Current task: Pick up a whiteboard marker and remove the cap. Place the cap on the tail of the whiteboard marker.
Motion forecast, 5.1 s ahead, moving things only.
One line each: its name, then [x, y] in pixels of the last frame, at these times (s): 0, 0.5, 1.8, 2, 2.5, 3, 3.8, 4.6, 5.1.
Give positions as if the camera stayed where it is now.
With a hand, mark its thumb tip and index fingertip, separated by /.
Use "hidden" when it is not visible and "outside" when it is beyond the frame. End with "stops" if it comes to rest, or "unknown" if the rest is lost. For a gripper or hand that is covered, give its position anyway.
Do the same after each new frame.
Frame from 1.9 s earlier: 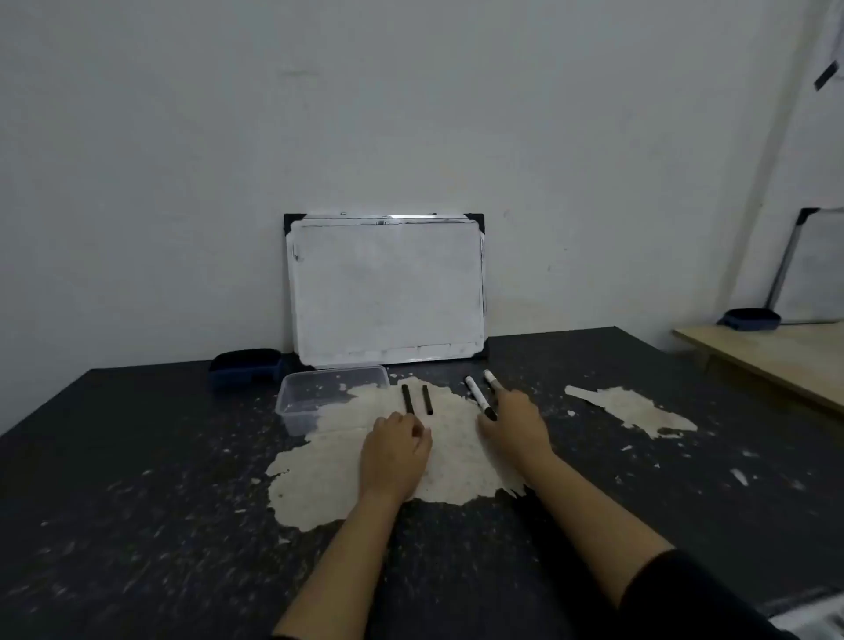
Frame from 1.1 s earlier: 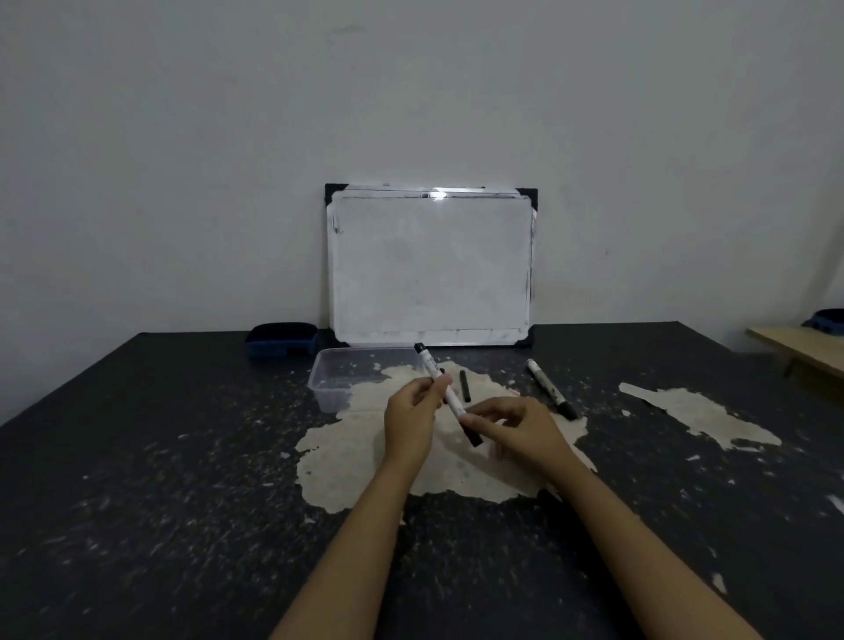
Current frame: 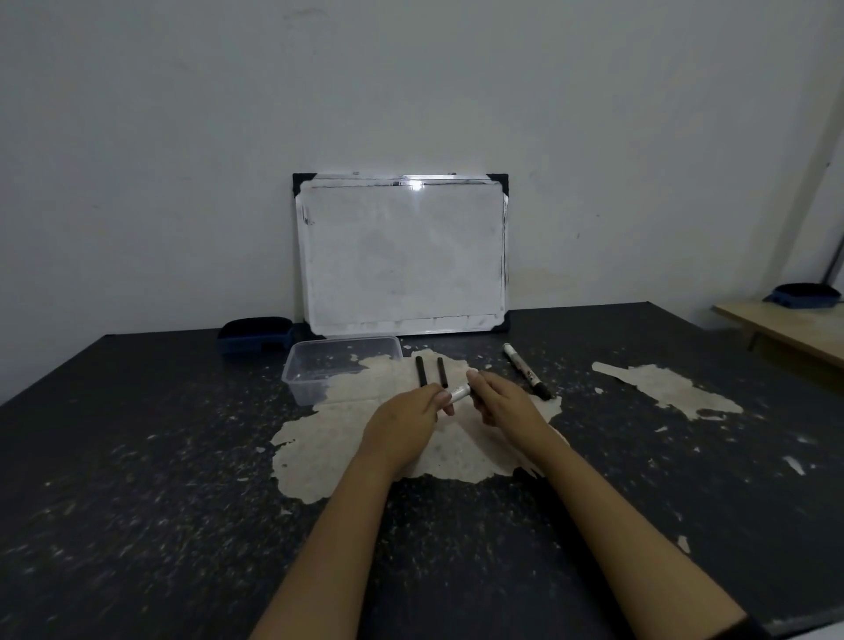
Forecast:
white marker with black cap: [442, 402] [421, 415] [427, 399] [433, 393] [453, 357] [439, 354] [475, 335] [423, 326] [425, 325]
black marker end plug: [472, 388] [461, 380] [478, 403] stops
gray-black ink cartridge: hidden hidden hidden hidden hidden [414, 398] [423, 374] [348, 341] hidden
left hand: [443, 387]/[450, 409] [434, 389]/[443, 411] [424, 363]/[441, 367] [423, 366]/[431, 364] [422, 362]/[439, 372] [410, 382]/[431, 384] [420, 382]/[436, 385] [363, 345]/[332, 354] [358, 378]/[318, 375]
right hand: [467, 371]/[469, 399] [457, 366]/[459, 393] [470, 408]/[487, 405] [475, 391]/[487, 392] [458, 350]/[450, 354] [445, 334]/[448, 343] [484, 319]/[475, 331] [424, 330]/[420, 335] [428, 330]/[420, 335]

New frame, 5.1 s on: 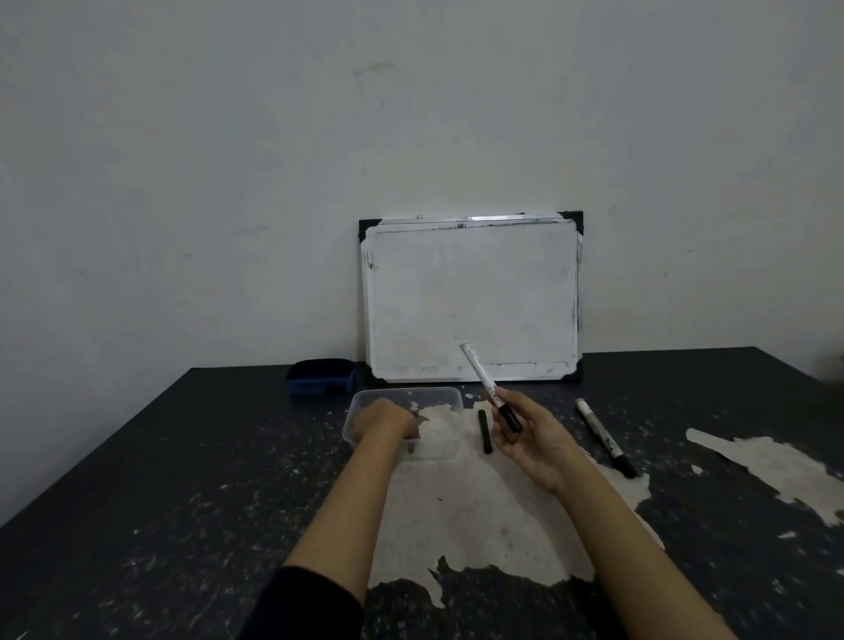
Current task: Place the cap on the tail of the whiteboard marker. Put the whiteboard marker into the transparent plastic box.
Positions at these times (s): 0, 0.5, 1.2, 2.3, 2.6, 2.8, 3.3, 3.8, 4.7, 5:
white marker with black cap: [491, 388] [480, 395] [452, 408] [453, 401] [456, 400] [457, 403] [468, 411] [476, 404] [478, 413] [479, 414]
black marker end plug: [548, 478] [548, 478] [548, 478] [548, 478] [548, 478] [548, 478] [548, 478] [548, 478] [515, 358] [514, 362]
black ink cartridge: hidden hidden [507, 426] [506, 363] [505, 369] [507, 375] [502, 359] hidden hidden hidden
left hand: [418, 433]/[378, 425] [465, 355]/[471, 377] [447, 376]/[456, 384] [465, 380]/[479, 398] [466, 383]/[472, 405] [470, 389]/[480, 401] [482, 384]/[494, 395] [482, 371]/[508, 381] [489, 379]/[508, 391] [490, 381]/[510, 392]
right hand: [494, 394]/[485, 398] [484, 402]/[471, 403] [489, 428]/[504, 431] [521, 362]/[517, 363] [521, 368]/[518, 372] [521, 371]/[517, 373] [505, 365]/[498, 368] [536, 442]/[545, 443] [524, 352]/[520, 350] [518, 357]/[514, 354]

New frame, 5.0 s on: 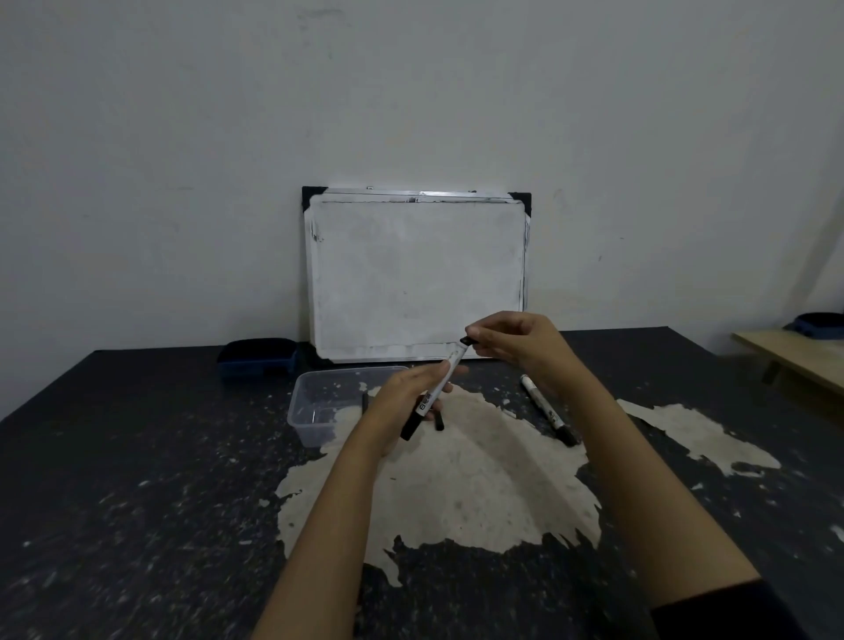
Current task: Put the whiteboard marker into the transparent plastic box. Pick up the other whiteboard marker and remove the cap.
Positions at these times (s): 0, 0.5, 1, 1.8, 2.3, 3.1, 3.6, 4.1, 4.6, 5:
white marker with black cap: [434, 392] [433, 396] [443, 383] [441, 406] [469, 408] [540, 403] [539, 394] [542, 406] [542, 403] [527, 426]
black marker end plug: [470, 339] [468, 345] [470, 351] [473, 356] [487, 355] [509, 354] [501, 356] [495, 384] stops
off-white marker end plug: [525, 379] [525, 379] [525, 379] [525, 379] [525, 379] [525, 379] [525, 379] [525, 379] [528, 380] [520, 358]
left hand: [446, 358]/[464, 369] [447, 364]/[466, 378] [453, 361]/[467, 387] [458, 364]/[460, 397] [471, 367]/[477, 398] [499, 375]/[526, 396] [514, 392]/[506, 396] [521, 407]/[500, 405] [523, 399]/[502, 401] [507, 381]/[501, 395]
right hand: [474, 333]/[469, 332] [476, 345]/[464, 336] [470, 347]/[466, 348] [468, 346]/[483, 372] [482, 344]/[491, 369] [504, 340]/[485, 368] [498, 361]/[503, 361] [521, 368]/[524, 369] [533, 404]/[546, 401] [532, 383]/[536, 382]

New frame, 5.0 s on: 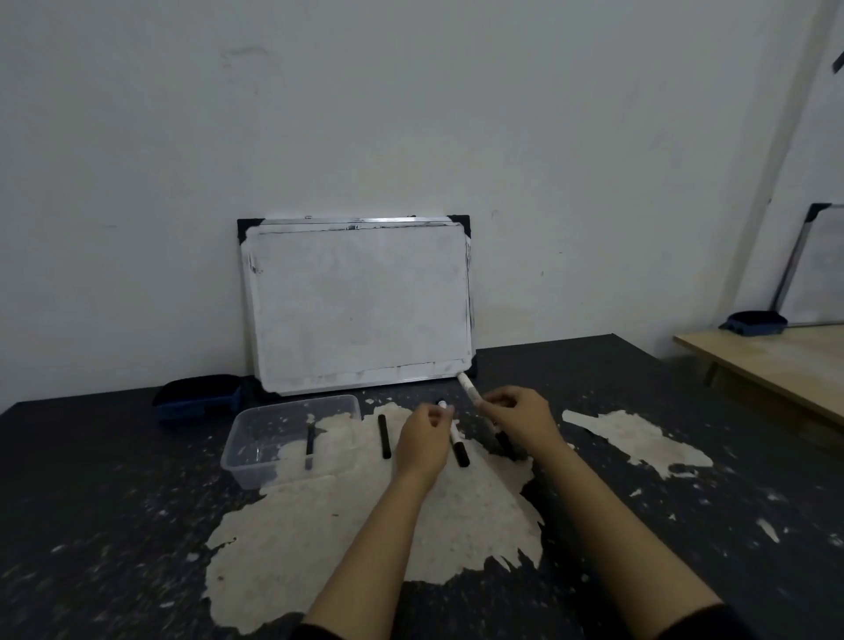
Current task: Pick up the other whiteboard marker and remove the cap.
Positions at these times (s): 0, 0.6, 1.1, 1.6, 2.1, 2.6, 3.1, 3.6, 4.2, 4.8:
worn off-white marker with black cap: [487, 412] [389, 436] [379, 437] [377, 443] [363, 472] [356, 468] [365, 463] [371, 422] [399, 385] [399, 387]
off-white marker end plug: [463, 377] [386, 379] [409, 410] [409, 417] [409, 410] [422, 423] [422, 475] stops
left hand: [451, 402]/[448, 416] [387, 393]/[396, 397] [394, 414]/[405, 424] [399, 413]/[405, 442] [397, 417]/[402, 441] [366, 406]/[383, 423] [361, 406]/[385, 409] [339, 388]/[359, 381] [391, 415]/[414, 420] [387, 431]/[409, 429]
right hand: [477, 402]/[483, 400] [413, 384]/[416, 406] [399, 388]/[422, 422] [401, 396]/[418, 426] [402, 394]/[420, 423] [422, 400]/[434, 428] [413, 492]/[426, 467] [411, 458]/[403, 429] [406, 376]/[406, 368] [403, 384]/[406, 372]

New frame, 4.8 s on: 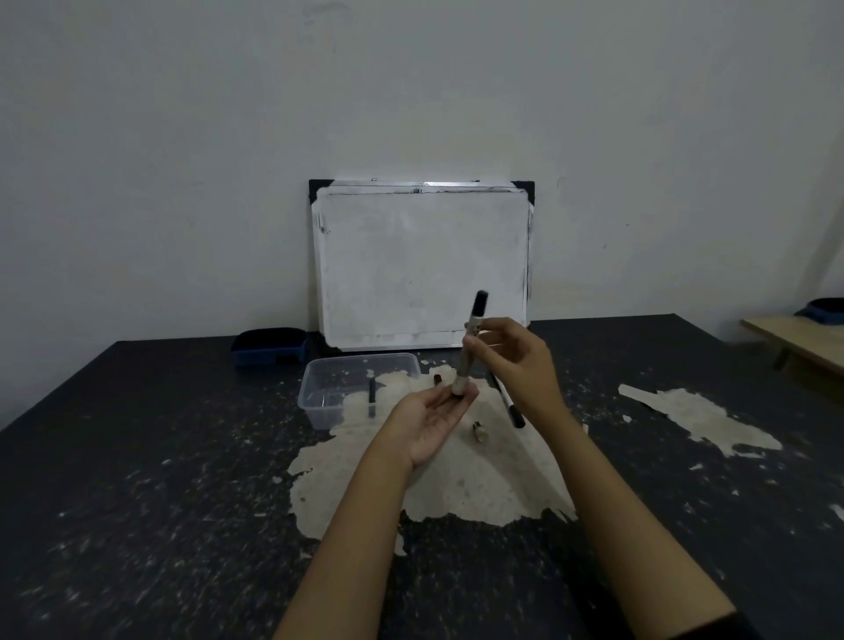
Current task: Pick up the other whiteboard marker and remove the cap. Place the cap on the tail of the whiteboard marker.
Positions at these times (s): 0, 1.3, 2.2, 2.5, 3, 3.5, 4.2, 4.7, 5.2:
worn off-white marker with black cap: [470, 343] [462, 353] [456, 359] [440, 365] [411, 373] [413, 382] [420, 386] [432, 400] [441, 390]
black ink cartridge: [438, 383] [438, 383] [438, 383] [438, 383] [438, 383] [442, 372] [464, 321] [473, 342] [459, 320]
dark ink cartridge with pale tip: hidden [385, 351] [352, 382] [341, 392] stops
left hand: [450, 387]/[469, 387] [391, 364]/[388, 360] [354, 388]/[333, 383] [412, 318]/[422, 342] [410, 330]/[420, 345] [416, 340]/[433, 352] [430, 343]/[457, 359] [448, 361]/[473, 380] [448, 348]/[478, 358]
right hand: [470, 342]/[472, 332] [464, 359]/[455, 358] [452, 364]/[444, 367] [439, 369]/[433, 372] [440, 384]/[454, 388] [449, 384]/[459, 385] [492, 316]/[486, 321] [477, 336]/[474, 343] [487, 324]/[471, 316]

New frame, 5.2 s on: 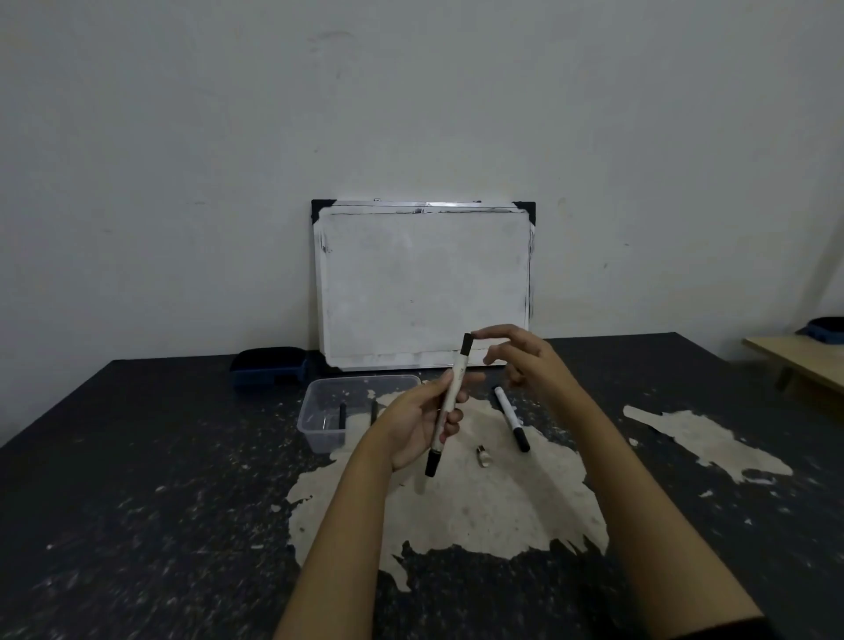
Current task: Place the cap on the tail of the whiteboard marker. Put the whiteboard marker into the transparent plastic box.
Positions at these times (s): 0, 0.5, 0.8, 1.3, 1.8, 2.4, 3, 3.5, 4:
off-white marker end plug: [483, 457] [483, 457] [483, 457] [483, 412] [474, 360] [478, 373] [479, 371] [484, 366] [482, 375]
left hand: [452, 371]/[481, 381] [450, 374]/[477, 385] [444, 374]/[472, 379] [446, 375]/[469, 382] [455, 381]/[469, 389] [458, 388]/[479, 401] [468, 383]/[481, 403] [473, 375]/[487, 397] [473, 382]/[480, 407]
right hand: [491, 346]/[475, 338] [495, 366]/[470, 361] [480, 403]/[485, 405] [480, 416]/[487, 407] [483, 350]/[481, 352] [471, 365]/[471, 367] [471, 364]/[478, 376] [481, 353]/[468, 361] [475, 364]/[475, 371]

